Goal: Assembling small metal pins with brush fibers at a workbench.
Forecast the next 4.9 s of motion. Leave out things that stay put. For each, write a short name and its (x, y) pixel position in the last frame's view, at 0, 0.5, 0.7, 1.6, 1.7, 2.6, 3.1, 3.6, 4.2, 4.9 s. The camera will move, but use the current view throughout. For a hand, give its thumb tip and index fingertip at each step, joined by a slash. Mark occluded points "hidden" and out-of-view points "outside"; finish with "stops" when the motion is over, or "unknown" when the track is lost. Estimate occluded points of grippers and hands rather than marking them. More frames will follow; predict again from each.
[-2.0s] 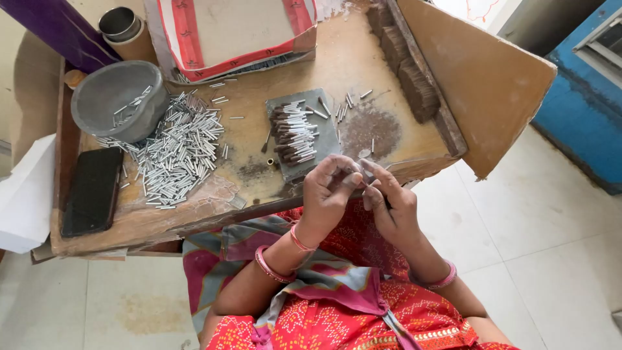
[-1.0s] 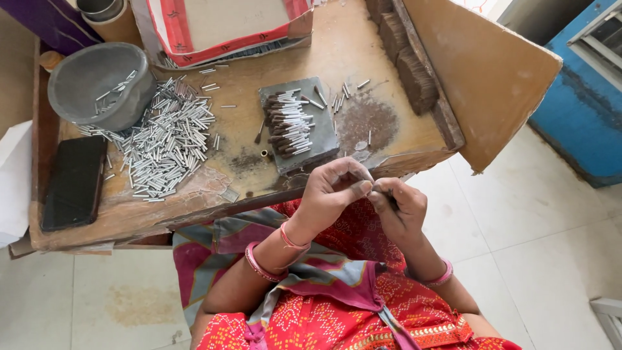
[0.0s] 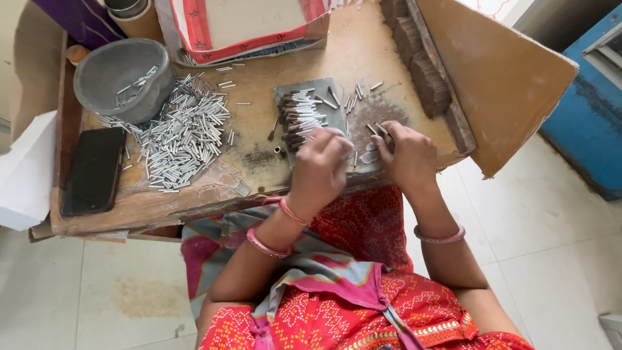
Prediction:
metal ferrule with brown bristles: (381, 129) (373, 165) (381, 154) (366, 164) (367, 165) (374, 181) (378, 187) (376, 187) (349, 147) hidden
left hand: (345, 154)/(347, 148) (369, 176)/(369, 166) (371, 161)/(377, 154) (358, 163)/(355, 160) (358, 165)/(356, 161) (367, 175)/(367, 174) (373, 181)/(373, 180) (373, 181)/(368, 180) (355, 154)/(349, 141) (304, 118)/(306, 112)
right hand: (375, 136)/(384, 129) (378, 166)/(379, 161) (408, 153)/(400, 145) (372, 174)/(372, 145) (372, 176)/(372, 147) (377, 188)/(384, 185) (379, 195)/(381, 192) (380, 192)/(385, 190) (371, 156)/(373, 154) (364, 160)/(367, 154)

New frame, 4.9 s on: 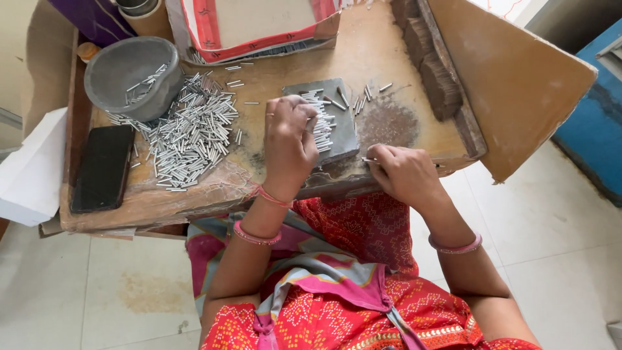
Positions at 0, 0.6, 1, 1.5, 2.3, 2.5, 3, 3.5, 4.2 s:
thin metal poking tool: hidden (423, 153) hidden hidden (409, 205) (408, 217) (403, 207) (422, 170) (444, 127)
metal ferrule with brown bristles: (368, 159) (396, 176) (366, 165) (366, 173) (392, 188) (385, 192) (385, 192) (317, 107) hidden
left hand: (312, 119)/(314, 113) (393, 185)/(390, 183) (359, 158)/(356, 159) (357, 160)/(354, 159) (383, 191)/(384, 185) (380, 187)/(381, 183) (381, 187)/(376, 183) (321, 108)/(320, 103) (310, 108)/(310, 107)
right hand: (370, 162)/(374, 156) (429, 156)/(414, 139) (373, 172)/(369, 153) (377, 187)/(369, 173) (390, 192)/(393, 190) (385, 201)/(391, 196) (387, 197)/(392, 194) (386, 102)/(388, 81) (393, 128)/(380, 115)

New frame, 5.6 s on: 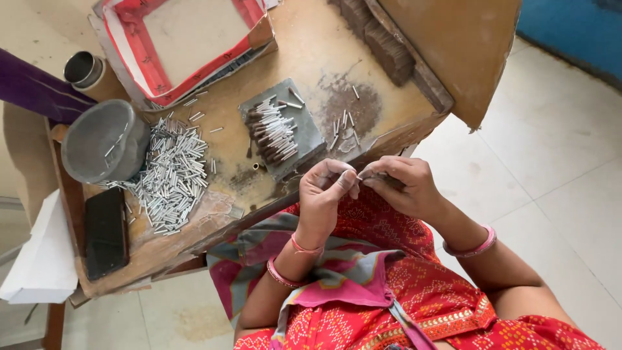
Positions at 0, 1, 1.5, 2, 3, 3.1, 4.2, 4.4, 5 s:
thin metal poking tool: (399, 156) hidden hidden (394, 195) hidden hidden hidden hidden hidden
metal ferrule with brown bristles: (359, 177) (367, 177) (371, 182) (373, 186) (368, 169) (388, 126) stops
left hand: (352, 175)/(352, 174) (357, 180)/(356, 176) (359, 177)/(358, 176) (367, 188)/(363, 184) (362, 181)/(361, 169) (356, 178)/(352, 163) (342, 171)/(341, 170) (351, 175)/(346, 175) (357, 183)/(358, 179)
right hand: (368, 182)/(365, 172) (374, 185)/(367, 171) (374, 185)/(377, 179) (373, 196)/(377, 185) (376, 172)/(379, 166) (390, 139)/(394, 134) (364, 181)/(353, 168) (362, 182)/(352, 159) (370, 185)/(372, 180)

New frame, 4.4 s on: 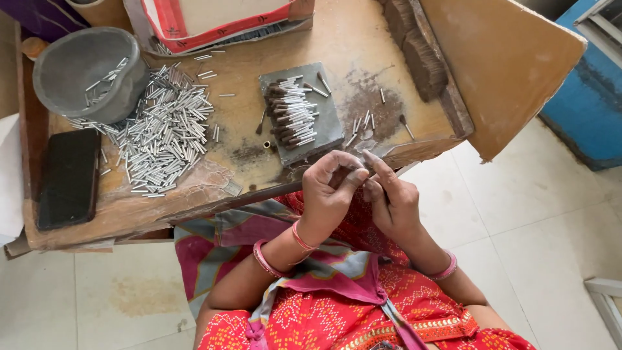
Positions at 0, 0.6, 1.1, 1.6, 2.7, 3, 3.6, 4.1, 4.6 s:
thin metal poking tool: hidden hidden (395, 198) hidden (432, 172) (422, 177) (402, 188) (384, 197) hidden
metal ferrule with brown bristles: (367, 171) (374, 178) (377, 185) (368, 194) (393, 146) (401, 130) stops
metal ferrule with brown bristles: hidden hidden hidden hidden (377, 123) (367, 158) (358, 165) (361, 169) (375, 180)
left hand: (363, 171)/(359, 169) (368, 180)/(370, 176) (368, 183)/(367, 176) (365, 186)/(365, 185) (352, 172)/(347, 169) (352, 176)/(351, 171) (349, 163)/(349, 159) (358, 175)/(357, 169) (368, 182)/(369, 178)
right hand: (372, 179)/(368, 155) (375, 185)/(379, 180) (374, 189)/(378, 186) (369, 199)/(375, 196) (373, 127)/(381, 124) (376, 153)/(382, 148) (369, 179)/(364, 163) (368, 180)/(365, 154) (377, 182)/(383, 178)

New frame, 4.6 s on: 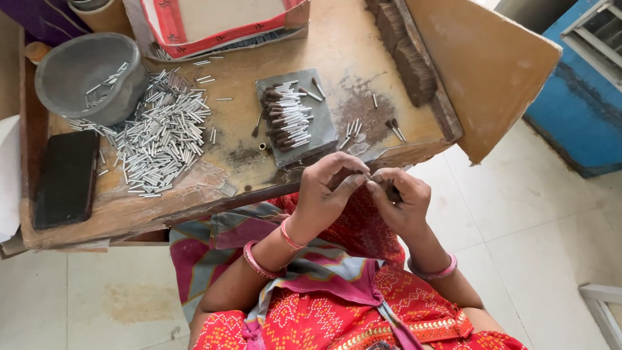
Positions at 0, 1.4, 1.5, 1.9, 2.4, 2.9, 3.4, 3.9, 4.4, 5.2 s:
thin metal poking tool: hidden hidden hidden hidden (427, 178) (419, 166) (410, 154) (401, 140) (399, 162) (396, 198)
metal ferrule with brown bristles: (369, 178) (366, 189) (365, 189) (397, 136) hidden hidden hidden hidden (398, 132) (398, 132)
metal ferrule with brown bristles: hidden hidden hidden hidden (372, 133) (370, 137) (367, 131) (378, 133) (367, 145) (380, 182)
left hand: (362, 179)/(363, 176) (361, 181)/(358, 177) (361, 180)/(357, 177) (346, 167)/(343, 164) (337, 159)/(334, 156) (360, 147)/(363, 124) (357, 131)/(357, 123) (352, 135)/(360, 108) (357, 134)/(357, 133) (372, 176)/(371, 173)
right hand: (371, 181)/(377, 177) (370, 191)/(374, 189) (370, 191)/(374, 189) (390, 140)/(399, 136) (366, 140)/(377, 132) (377, 138)/(375, 136) (380, 144)/(370, 133) (379, 139)/(384, 138) (379, 159)/(373, 142) (376, 187)/(380, 177)

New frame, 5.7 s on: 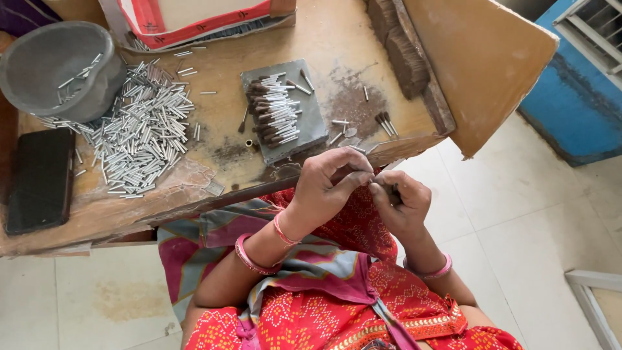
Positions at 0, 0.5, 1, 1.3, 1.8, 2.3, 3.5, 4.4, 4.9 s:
metal ferrule with brown bristles: (374, 179) (376, 180) (375, 186) (374, 186) (378, 183) (395, 126) stops
metal ferrule with brown bristles: (358, 149) (358, 149) (358, 149) (358, 149) (358, 149) (364, 152) (354, 164) (366, 180) (363, 184)
left hand: (366, 178)/(368, 174) (371, 182)/(369, 174) (369, 180)/(367, 172) (369, 180)/(367, 176) (373, 180)/(368, 175) (341, 153)/(338, 148) (352, 162)/(352, 159) (360, 171)/(358, 172) (361, 177)/(361, 176)
right hand: (373, 184)/(378, 182) (377, 183)/(377, 181) (375, 188)/(380, 185) (375, 190)/(381, 186) (377, 189)/(382, 188) (374, 150)/(380, 143) (366, 175)/(365, 152) (368, 183)/(373, 181) (364, 195)/(370, 188)

